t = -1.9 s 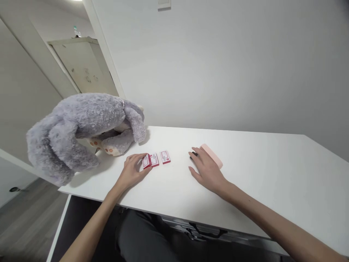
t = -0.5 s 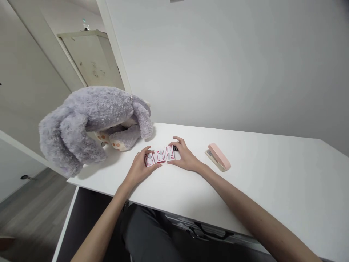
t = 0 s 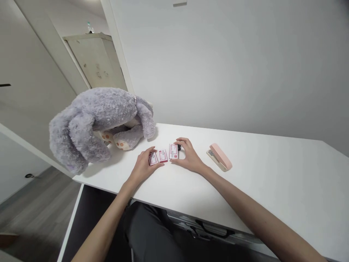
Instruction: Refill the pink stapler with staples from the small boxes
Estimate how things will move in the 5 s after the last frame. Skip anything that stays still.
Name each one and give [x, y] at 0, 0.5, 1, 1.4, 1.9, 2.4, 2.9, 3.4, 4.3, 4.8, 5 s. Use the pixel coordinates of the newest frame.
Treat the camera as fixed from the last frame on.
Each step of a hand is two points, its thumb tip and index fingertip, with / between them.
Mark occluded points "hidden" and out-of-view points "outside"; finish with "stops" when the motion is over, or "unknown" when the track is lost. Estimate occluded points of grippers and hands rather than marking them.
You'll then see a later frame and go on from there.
red and white staple box: [173, 151] [190, 166] [193, 163] [194, 166] [192, 158] [188, 150] [187, 148] [188, 150] [183, 145] [189, 149] [190, 151]
strip of metal staples: hidden hidden hidden hidden hidden hidden [194, 154] [192, 159] [190, 163] stops
left hand: [163, 164]/[156, 147] [189, 159]/[187, 169] [197, 159]/[192, 167] [199, 163]/[198, 165] [197, 155]/[195, 157] [189, 148]/[187, 149] [188, 146]/[187, 147] [190, 147]/[189, 148] [184, 143]/[180, 146] [190, 149]/[189, 150] [193, 152]/[191, 152]
right hand: [171, 161]/[173, 145] [189, 180]/[188, 157] [191, 179]/[190, 155] [195, 161]/[191, 159] [194, 161]/[191, 150] [191, 160]/[195, 151] [196, 155]/[195, 155] [194, 159]/[193, 161] [193, 161]/[193, 164] [198, 152]/[198, 163] [197, 153]/[200, 164]

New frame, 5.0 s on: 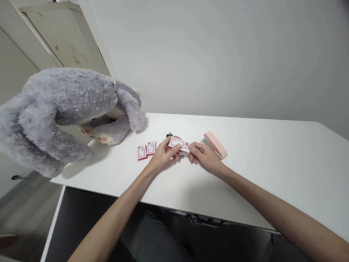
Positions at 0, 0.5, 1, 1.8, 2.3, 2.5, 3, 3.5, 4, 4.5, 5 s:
pink stapler: [215, 145] [215, 145] [215, 145] [215, 145] [215, 145] [210, 139] [198, 146] [196, 148] [198, 148] stops
red and white staple box: [179, 144] [167, 140] [162, 145] [159, 146] stops
strip of metal staples: [182, 156] [182, 156] [182, 156] [182, 150] [183, 149] [183, 152] hidden hidden hidden hidden hidden
left hand: [183, 145]/[181, 144] [169, 135]/[168, 131] [169, 143]/[162, 135] [173, 147]/[176, 144] [182, 151]/[182, 150] [184, 154]/[183, 153] [186, 158]/[187, 155] [187, 161]/[190, 157] [188, 161]/[192, 156] [189, 161]/[193, 156] [191, 164]/[192, 163]
right hand: [188, 146]/[192, 157] [184, 152]/[188, 160] [184, 150]/[187, 158] [183, 151]/[183, 152] [187, 148]/[185, 151] [203, 138]/[201, 134] [192, 148]/[193, 144] [193, 146]/[191, 146] [194, 145]/[193, 147] [196, 143]/[194, 147] [202, 137]/[196, 138]

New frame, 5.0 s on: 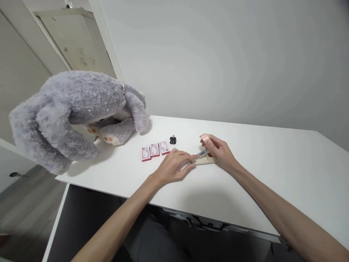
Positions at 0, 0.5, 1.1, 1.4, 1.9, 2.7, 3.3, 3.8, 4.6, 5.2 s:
pink stapler: [204, 151] [201, 154] [200, 156] [200, 155] [200, 155] [200, 155] [200, 154] [199, 153] [193, 152] [194, 156]
left hand: [195, 166]/[195, 165] [194, 156]/[193, 157] [195, 155]/[193, 158] [194, 155]/[193, 157] [195, 158]/[196, 158] [196, 159]/[199, 160] [198, 164]/[196, 163] [194, 156]/[191, 155] [174, 151]/[180, 145] [190, 159]/[196, 147]
right hand: [206, 140]/[200, 141] [204, 143]/[197, 143] [203, 145]/[195, 144] [203, 145]/[195, 144] [202, 145]/[195, 144] [201, 145]/[194, 144] [200, 146]/[194, 144] [193, 152]/[192, 146] [190, 154]/[188, 146] [194, 150]/[190, 136]

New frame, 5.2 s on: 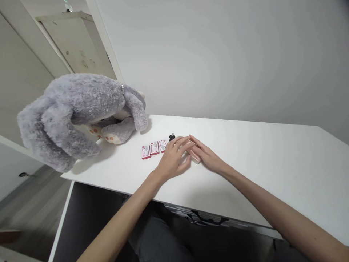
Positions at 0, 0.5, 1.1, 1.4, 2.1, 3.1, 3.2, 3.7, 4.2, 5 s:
pink stapler: [192, 154] [184, 151] [161, 135] [163, 138] stops
left hand: [188, 156]/[194, 145] [188, 155]/[187, 145] [173, 148]/[177, 139] [185, 158]/[187, 162] stops
right hand: [192, 147]/[189, 134] [192, 146]/[186, 138] [190, 151]/[185, 142] [190, 154]/[186, 155] [190, 157]/[186, 160] stops

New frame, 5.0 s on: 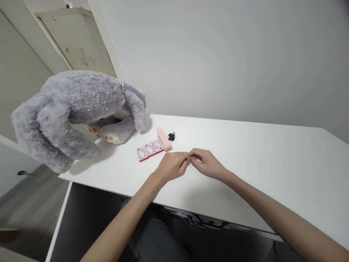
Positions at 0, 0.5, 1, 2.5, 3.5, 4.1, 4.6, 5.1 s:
pink stapler: [164, 139] [164, 139] [164, 139] [163, 137] [173, 145] [188, 148] [194, 146] [196, 148]
left hand: [184, 161]/[187, 165] [184, 161]/[187, 165] [184, 161]/[187, 165] [170, 145]/[168, 136] [190, 162]/[179, 143] [179, 160]/[181, 152] [185, 150]/[186, 143] [190, 151]/[191, 152]
right hand: [192, 159]/[187, 162] [192, 159]/[187, 162] [192, 159]/[187, 162] [191, 158]/[186, 161] [192, 150]/[189, 149] [192, 151]/[191, 142] [198, 152]/[192, 143] [191, 152]/[193, 146]

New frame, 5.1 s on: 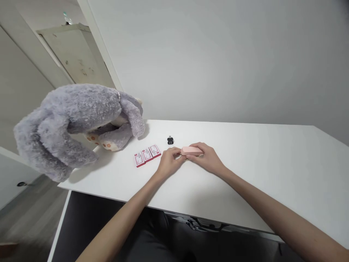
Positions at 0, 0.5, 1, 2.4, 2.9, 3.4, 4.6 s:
pink stapler: [191, 151] [191, 153] [193, 153] [193, 151] [193, 152] [193, 152] [200, 160]
red and white staple box: [155, 151] [155, 151] [155, 151] [155, 151] [155, 151] [155, 151] [185, 164]
red and white staple box: [147, 154] [147, 154] [147, 154] [147, 154] [147, 154] [147, 154] [177, 167]
left hand: [186, 155]/[188, 156] [187, 158]/[187, 160] [188, 158]/[188, 159] [192, 160]/[191, 156] [187, 159]/[192, 158] [187, 158]/[191, 159] [187, 173]/[186, 157]
right hand: [187, 156]/[189, 150] [187, 158]/[189, 152] [188, 157]/[190, 151] [191, 152]/[191, 147] [191, 153]/[190, 148] [190, 153]/[190, 149] [196, 150]/[193, 146]

